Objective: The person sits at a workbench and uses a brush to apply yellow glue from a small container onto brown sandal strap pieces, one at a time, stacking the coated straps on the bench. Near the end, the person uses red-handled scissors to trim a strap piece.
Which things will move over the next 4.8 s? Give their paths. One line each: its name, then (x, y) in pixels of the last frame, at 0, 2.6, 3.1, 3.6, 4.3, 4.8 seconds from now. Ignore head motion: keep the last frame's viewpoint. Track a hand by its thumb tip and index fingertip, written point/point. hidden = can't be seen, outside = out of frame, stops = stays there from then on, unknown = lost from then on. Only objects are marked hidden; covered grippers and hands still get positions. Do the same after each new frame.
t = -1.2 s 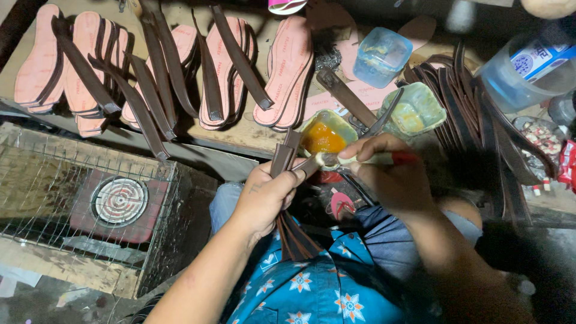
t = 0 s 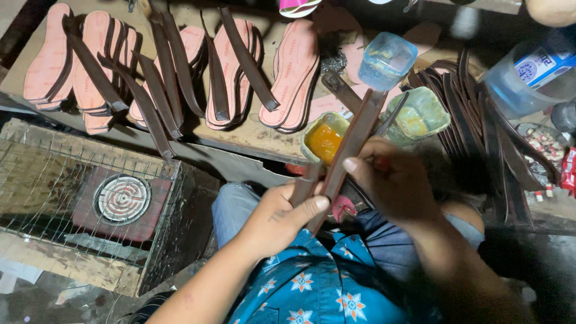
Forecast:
glue brush with red-tipped handle: (378, 163) (412, 189) (417, 183) (405, 169) (358, 125) (377, 116)
brown sandal strap: (301, 198) hidden hidden hidden (292, 182) (288, 197)
brown sandal strap: (296, 196) hidden hidden hidden (296, 177) (291, 192)
right hand: (349, 161)/(350, 162) (402, 189)/(403, 182) (408, 182)/(408, 178) (403, 171)/(408, 160) (356, 130)/(359, 119) (376, 121)/(375, 109)

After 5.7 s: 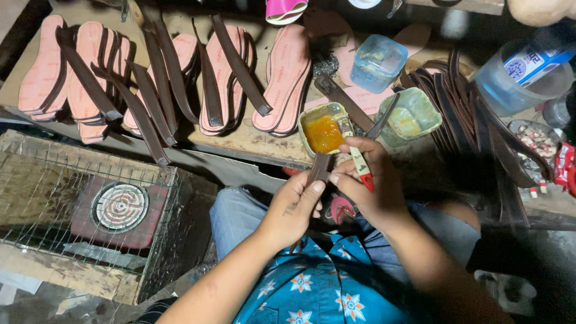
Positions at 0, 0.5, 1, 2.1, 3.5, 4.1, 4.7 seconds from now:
glue brush with red-tipped handle: (357, 157) (366, 151) (373, 162) (370, 182) (355, 193) (365, 196) (366, 193)
brown sandal strap: (308, 198) (310, 200) (294, 197) (293, 197) (230, 149) (218, 149) (291, 137)
brown sandal strap: (311, 191) (313, 193) (297, 192) (295, 194) (228, 156) (217, 157) (270, 142)
left hand: (323, 185)/(331, 185) (324, 189)/(331, 180) (314, 185)/(324, 177) (311, 194)/(321, 189) (284, 159)/(279, 148) (284, 164)/(281, 152) (325, 202)/(318, 191)
right hand: (335, 178)/(349, 144) (339, 174)/(359, 137) (364, 161)/(360, 156) (357, 186)/(358, 176) (354, 200)/(348, 188) (359, 192)/(351, 187) (337, 189)/(339, 188)

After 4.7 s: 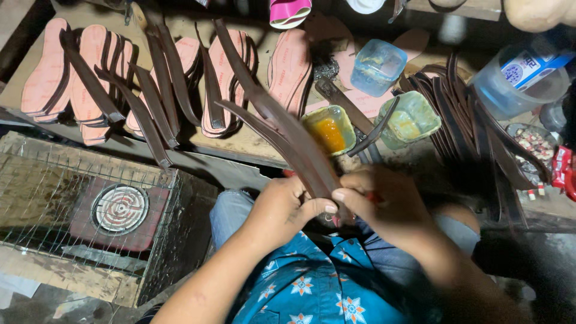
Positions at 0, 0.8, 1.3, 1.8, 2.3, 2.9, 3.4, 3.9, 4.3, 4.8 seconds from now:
glue brush with red-tipped handle: (371, 195) (366, 186) (363, 179) (363, 182) (370, 181) (393, 170) (404, 163) (398, 175) (381, 181) (386, 186)
brown sandal strap: (295, 140) (446, 11) stops
brown sandal strap: (275, 144) (249, 155) (232, 155) (234, 160) (233, 162) (285, 167) (296, 181) (289, 183) (288, 170) (294, 115)
left hand: (330, 204)/(323, 193) (309, 189)/(307, 184) (283, 156)/(288, 165) (296, 165)/(295, 167) (298, 169)/(291, 157) (296, 159)/(295, 144) (319, 182)/(324, 178) (312, 181)/(325, 165) (296, 155)/(307, 137) (263, 146)/(269, 120)

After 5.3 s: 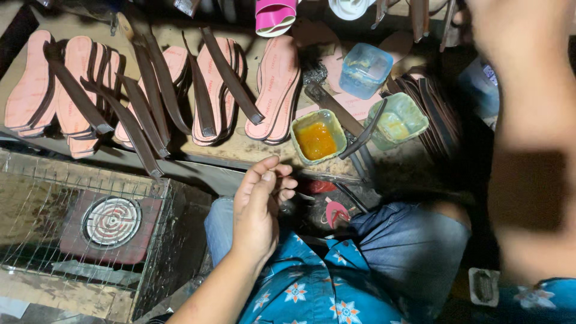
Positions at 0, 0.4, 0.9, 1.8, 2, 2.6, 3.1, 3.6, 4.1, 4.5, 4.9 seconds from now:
glue brush with red-tipped handle: (443, 142) (493, 106) (452, 153) (375, 207) (395, 144) (341, 128) (389, 166) (377, 178) (373, 193) (382, 181) (437, 181)
brown sandal strap: (448, 22) (477, 33) stops
brown sandal strap: hidden hidden hidden (313, 194) (279, 193) (271, 207) (289, 207) (295, 214) (292, 212) (346, 168) (244, 145)
brown sandal strap: hidden hidden hidden (288, 179) (263, 184) (260, 194) (275, 192) (284, 199) (271, 192) (303, 209) (287, 240)
left hand: (268, 175)/(276, 161) (244, 189)/(250, 179) (261, 205)/(266, 196) (309, 175)/(310, 155) (279, 174)/(278, 158) (280, 191)/(286, 185) (300, 192)/(303, 173) (310, 199)/(302, 184) (299, 183)/(300, 164) (328, 213)/(339, 194) (306, 200)/(307, 199)
right hand: outside (466, 108)/(477, 108) (441, 163)/(465, 156) (368, 216)/(362, 199) (386, 154)/(377, 132) (334, 136)/(335, 132) (374, 180)/(387, 164) (368, 192)/(372, 180) (355, 186)/(344, 181) (355, 181)/(369, 187) (395, 175)/(377, 157)

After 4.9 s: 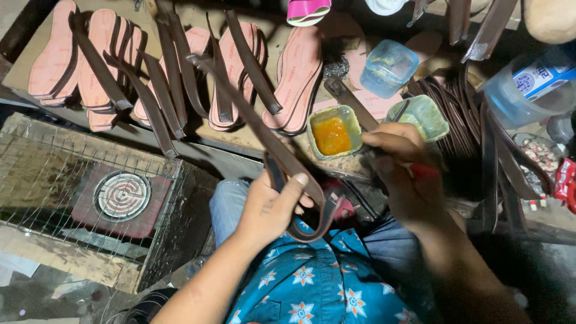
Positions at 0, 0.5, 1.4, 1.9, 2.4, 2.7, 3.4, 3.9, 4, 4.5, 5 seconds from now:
glue brush with red-tipped handle: (414, 169) (342, 194) (365, 199) (402, 205) outside outside outside outside outside outside outside
brown sandal strap: (256, 126) (237, 119) (360, 138) (419, 145) (441, 144) (438, 141) (437, 133) (434, 139) (436, 140) (445, 141) (445, 142)
brown sandal strap: (286, 212) (283, 200) (282, 203) (344, 213) (353, 211) (348, 208) (340, 203) (337, 202) (340, 202) (344, 207) (342, 210)
red-handled scissors: (575, 199) (575, 199) (575, 199) (575, 199) (575, 199) (575, 199) (575, 199) (575, 199) (575, 199) (575, 199) outside
left hand: (305, 179)/(307, 179) (298, 173)/(297, 169) (265, 161)/(282, 150) (363, 233)/(368, 225) (375, 223)/(381, 218) (372, 219)/(375, 213) (366, 217)/(370, 212) (365, 214)/(367, 210) (367, 215)/(370, 210) (375, 218)/(376, 215) (370, 223)/(373, 218)
right hand: (381, 161)/(368, 145) (326, 195)/(323, 182) (343, 201)/(352, 200) (375, 202)/(382, 203) outside outside outside outside (575, 225)/outside outside outside

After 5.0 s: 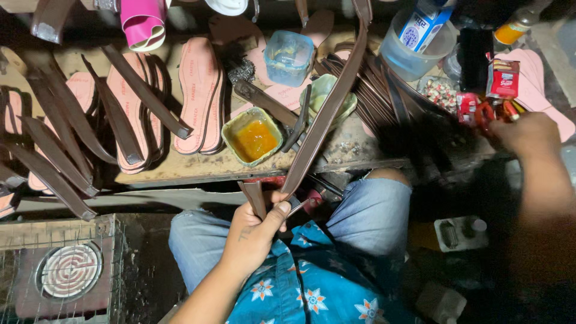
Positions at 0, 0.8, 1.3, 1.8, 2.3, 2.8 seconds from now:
brown sandal strap: (326, 112) (317, 96) (297, 125) (306, 129) (300, 132) (297, 132)
brown sandal strap: (257, 203) (242, 194) (236, 178) (258, 190) (248, 194) (242, 190)
red-handled scissors: (486, 115) (442, 151) (342, 212) (331, 205) (316, 206) (312, 202)
left hand: (285, 207)/(290, 201) (271, 194)/(276, 189) (263, 172)/(266, 170) (282, 190)/(283, 186) (272, 195)/(276, 188) (266, 192)/(270, 186)
right hand: (476, 118)/(513, 125) (415, 187)/(414, 186) (352, 245)/(337, 229) (336, 236)/(319, 215) (318, 234)/(308, 219) (314, 225)/(304, 211)

